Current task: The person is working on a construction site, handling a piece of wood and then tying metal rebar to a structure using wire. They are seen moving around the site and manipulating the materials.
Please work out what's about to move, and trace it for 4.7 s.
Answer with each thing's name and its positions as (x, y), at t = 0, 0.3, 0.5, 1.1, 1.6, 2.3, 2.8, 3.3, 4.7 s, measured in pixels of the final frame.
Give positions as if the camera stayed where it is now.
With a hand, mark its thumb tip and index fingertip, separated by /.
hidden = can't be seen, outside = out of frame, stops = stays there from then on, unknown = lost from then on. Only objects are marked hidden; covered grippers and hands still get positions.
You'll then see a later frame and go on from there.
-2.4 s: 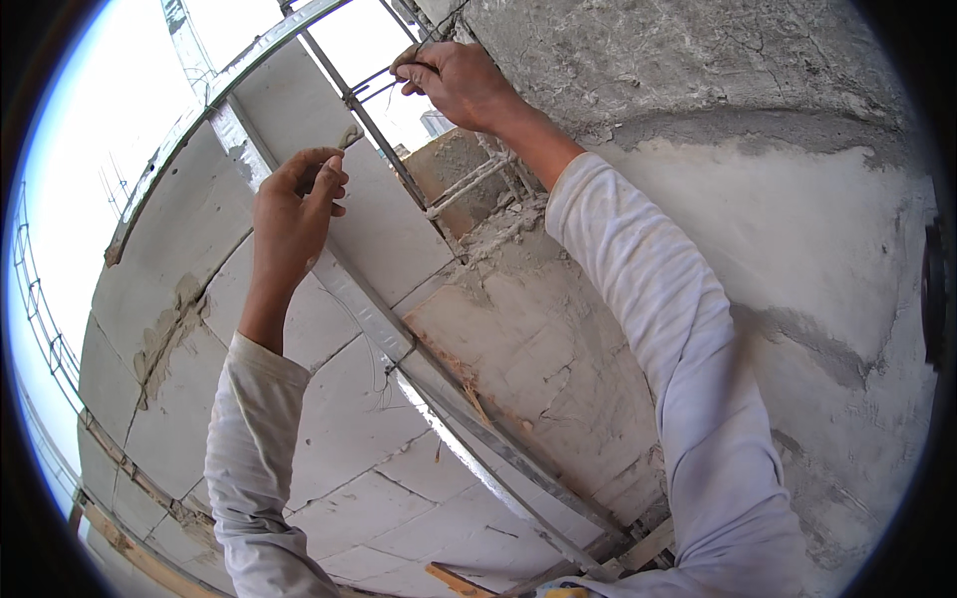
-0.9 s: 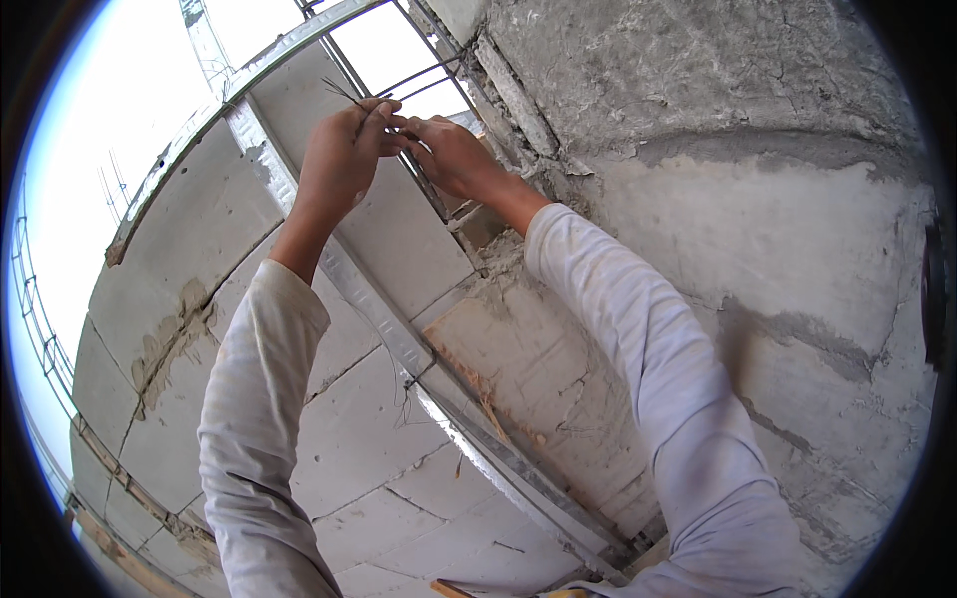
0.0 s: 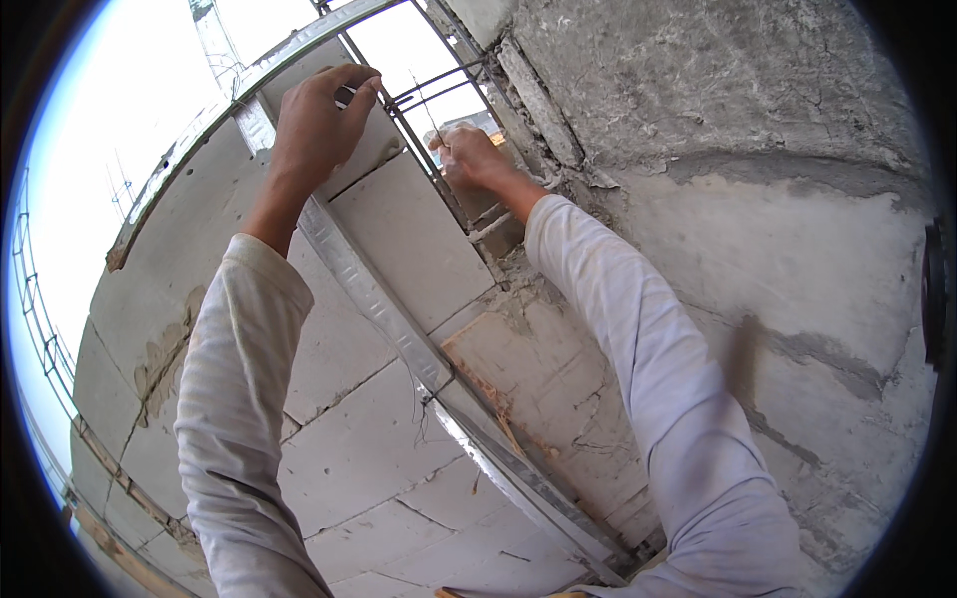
bundle of dark tie wires: (347, 93) (336, 88) (308, 104) (299, 120) (304, 110) (305, 113) (343, 87) (321, 37) (406, 55)
thin strand of tie wire: (431, 120) (429, 121) (430, 131) hidden hidden hidden (395, 116) (413, 148) hidden
left hand: (373, 83)/(370, 77) (362, 80)/(357, 73) (335, 87)/(332, 82) (322, 105)/(326, 92) (329, 101)/(329, 93) (331, 100)/(328, 93) (366, 79)/(362, 74) (348, 27)/(353, 30) (393, 74)/(401, 79)
right hand: (442, 146)/(436, 143) (458, 151)/(454, 146) (462, 159)/(461, 151) (395, 135)/(383, 116) (393, 128)/(380, 111) (384, 128)/(376, 129) (378, 128)/(373, 126) (424, 146)/(420, 141) (437, 83)/(427, 73)

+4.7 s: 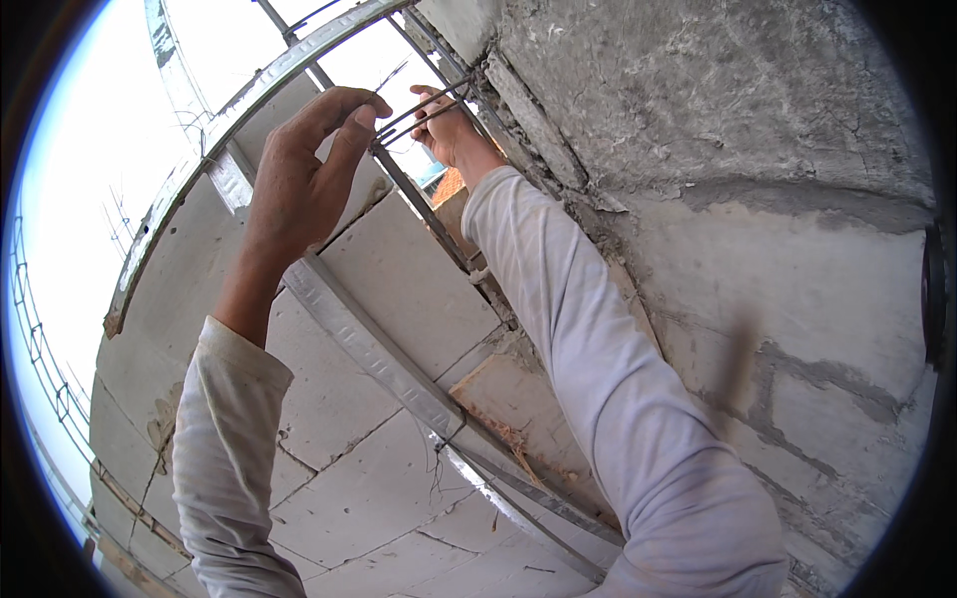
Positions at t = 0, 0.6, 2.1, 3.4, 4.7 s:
bundle of dark tie wires: (378, 88) (429, 88) hidden hidden hidden
left hand: (366, 114)/(378, 114) (406, 61)/(420, 65) (419, 48)/(429, 52) (435, 48)/(446, 48) (469, 70)/(458, 80)
right hand: (425, 102)/(413, 92) (434, 117)/(425, 103) (450, 106)/(428, 116) (482, 86)/(478, 92) (446, 32)/(430, 44)

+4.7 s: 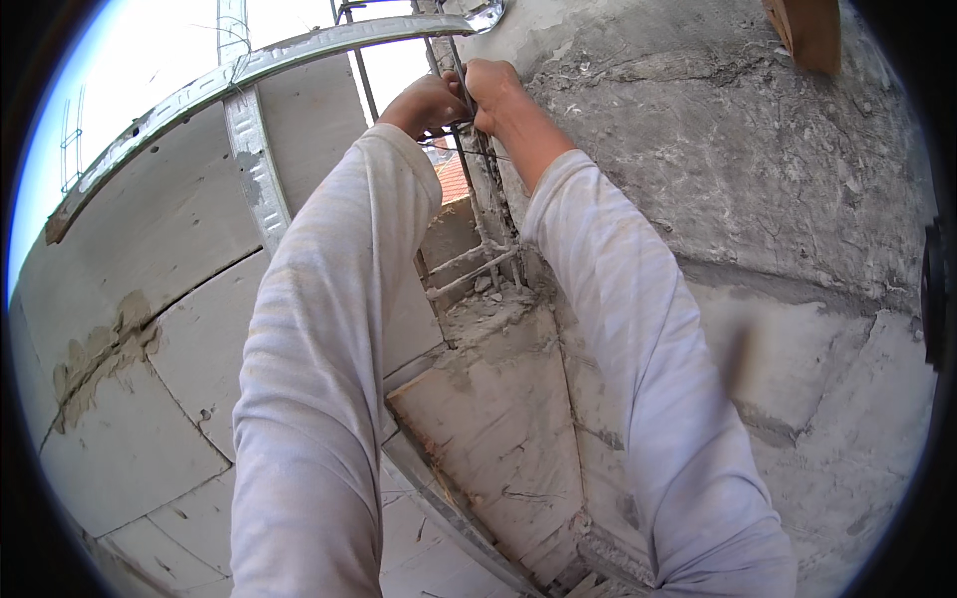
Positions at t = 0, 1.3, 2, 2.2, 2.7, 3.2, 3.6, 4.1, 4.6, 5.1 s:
thin strand of tie wire: hidden hidden hidden hidden hidden (474, 67) (477, 76) (485, 73) (472, 91) (457, 79)
left hand: (469, 109)/(452, 114) (412, 86)/(396, 71) (452, 111)/(449, 106) (457, 112)/(452, 111) (458, 111)/(452, 103) (459, 111)/(455, 99) (463, 108)/(456, 101) (466, 106)/(466, 100) (405, 110)/(402, 114) (421, 103)/(417, 106)
right hand: (464, 68)/(446, 73) (445, 85)/(438, 90) (458, 85)/(455, 84) (461, 67)/(463, 69) (462, 50)/(472, 66) (465, 54)/(475, 67) (464, 55)/(471, 71) (477, 51)/(471, 70) (483, 55)/(464, 71) (482, 65)/(463, 70)

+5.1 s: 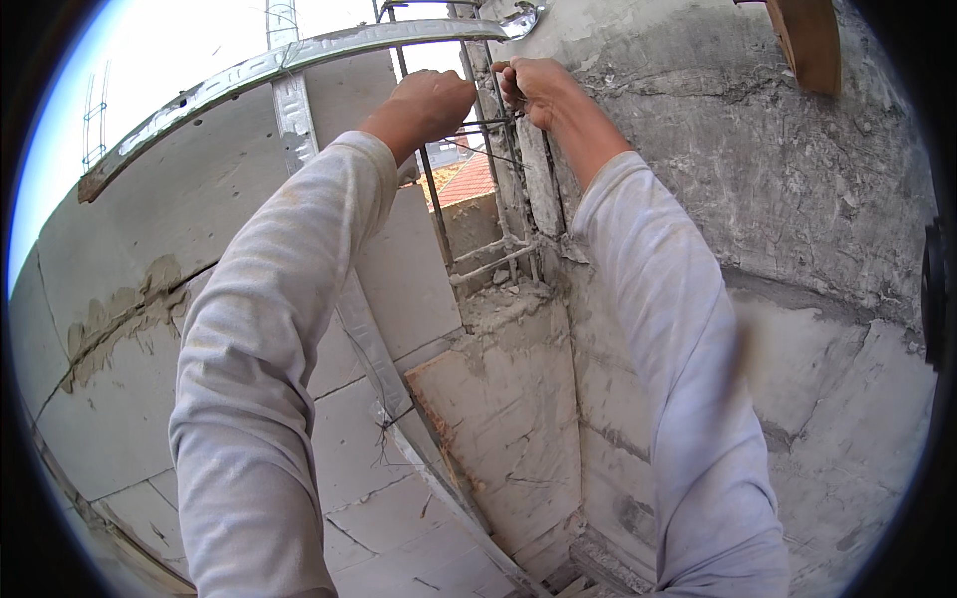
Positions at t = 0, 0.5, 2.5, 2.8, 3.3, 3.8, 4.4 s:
bundle of dark tie wires: (473, 148) (472, 143) (456, 155) (462, 158) (450, 157) hidden hidden
thin strand of tie wire: (490, 81) (492, 81) (520, 85) (538, 64) (611, 169) (594, 221) hidden
left hand: (455, 101)/(452, 104) (449, 112)/(452, 109) (430, 106)/(430, 109) (430, 110)/(433, 110) (438, 88)/(436, 90) (442, 91)/(444, 92) (408, 101)/(412, 97)
right hand: (514, 69)/(496, 73) (503, 77)/(492, 90) (539, 64)/(515, 75) (560, 67)/(541, 69) (623, 154)/(603, 151) (598, 213)/(586, 195) (587, 196)/(579, 184)

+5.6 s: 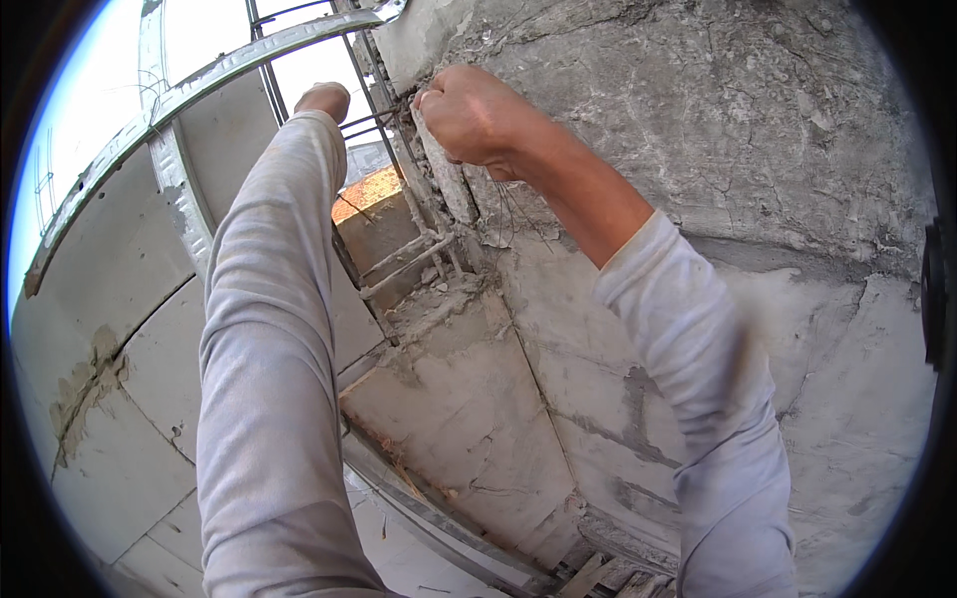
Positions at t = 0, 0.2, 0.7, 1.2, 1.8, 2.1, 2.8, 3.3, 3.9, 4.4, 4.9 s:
bundle of dark tie wires: (351, 205) (386, 187) (379, 191) (389, 188) (399, 184) (407, 182) (395, 187) (369, 186) (358, 161) (311, 183) (360, 188)
thin strand of tie wire: (423, 108) (417, 110) (399, 118) (433, 65) (423, 101) (431, 80) (435, 81) (430, 78) (422, 85) (417, 90) (422, 115)
left hand: (343, 97)/(333, 99) (356, 93)/(353, 94) (357, 96)/(361, 96) (356, 95)/(360, 94) (364, 91)/(367, 91) (376, 88)/(380, 90) (367, 97)/(371, 99) (348, 101)/(345, 100) (332, 143)/(341, 137) (288, 155)/(299, 146) (333, 179)/(337, 169)
right hand: (432, 105)/(432, 116) (483, 171)/(490, 174) (439, 103)/(437, 109) (467, 87)/(466, 60) (413, 109)/(420, 124) (439, 67)/(436, 73) (467, 87)/(484, 78) (444, 67)/(456, 70) (437, 71)/(433, 71) (427, 80)/(437, 80) (426, 126)/(427, 125)

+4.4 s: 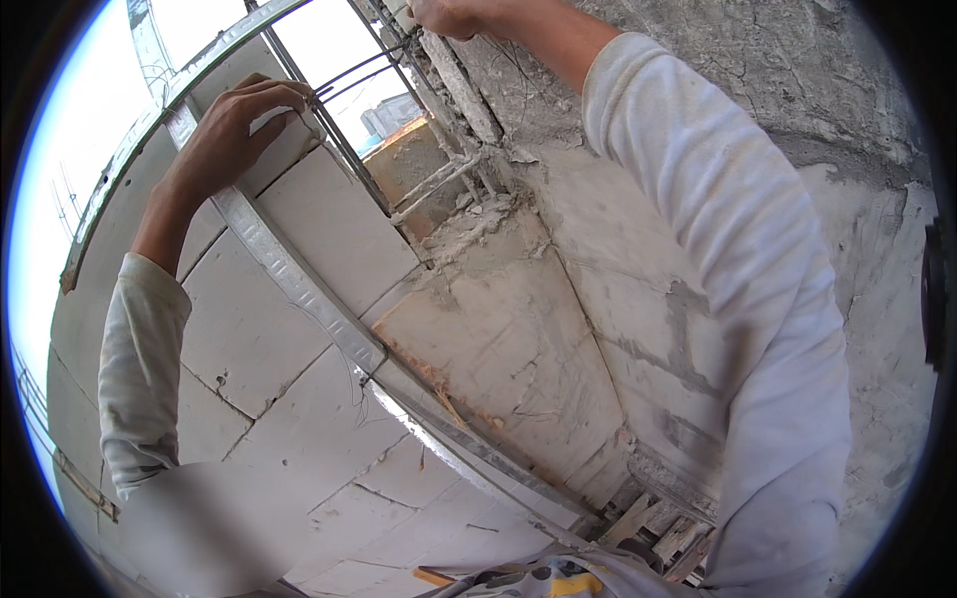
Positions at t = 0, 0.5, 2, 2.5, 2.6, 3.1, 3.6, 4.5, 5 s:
bundle of dark tie wires: (317, 132) (366, 128) hidden hidden hidden hidden hidden hidden hidden
thin strand of tie wire: (413, 33) (419, 53) (428, 23) (423, 30) (405, 45) (402, 38) hidden hidden hidden
left hand: (290, 111)/(300, 100) (338, 124)/(341, 115) (237, 507)/(247, 497) (281, 488)/(291, 484) (273, 470)/(283, 462) (415, 126)/(403, 119) (392, 106)/(338, 86) (398, 135)/(361, 83) (406, 138)/(406, 128)
right hand: (421, 21)/(431, 20) (424, 62)/(427, 62) (423, 13)/(433, 13) (423, 24)/(436, 18) (411, 37)/(430, 31) (403, 57)/(412, 44) (410, 50)/(409, 50) (427, 54)/(427, 55) (425, 60)/(417, 52)

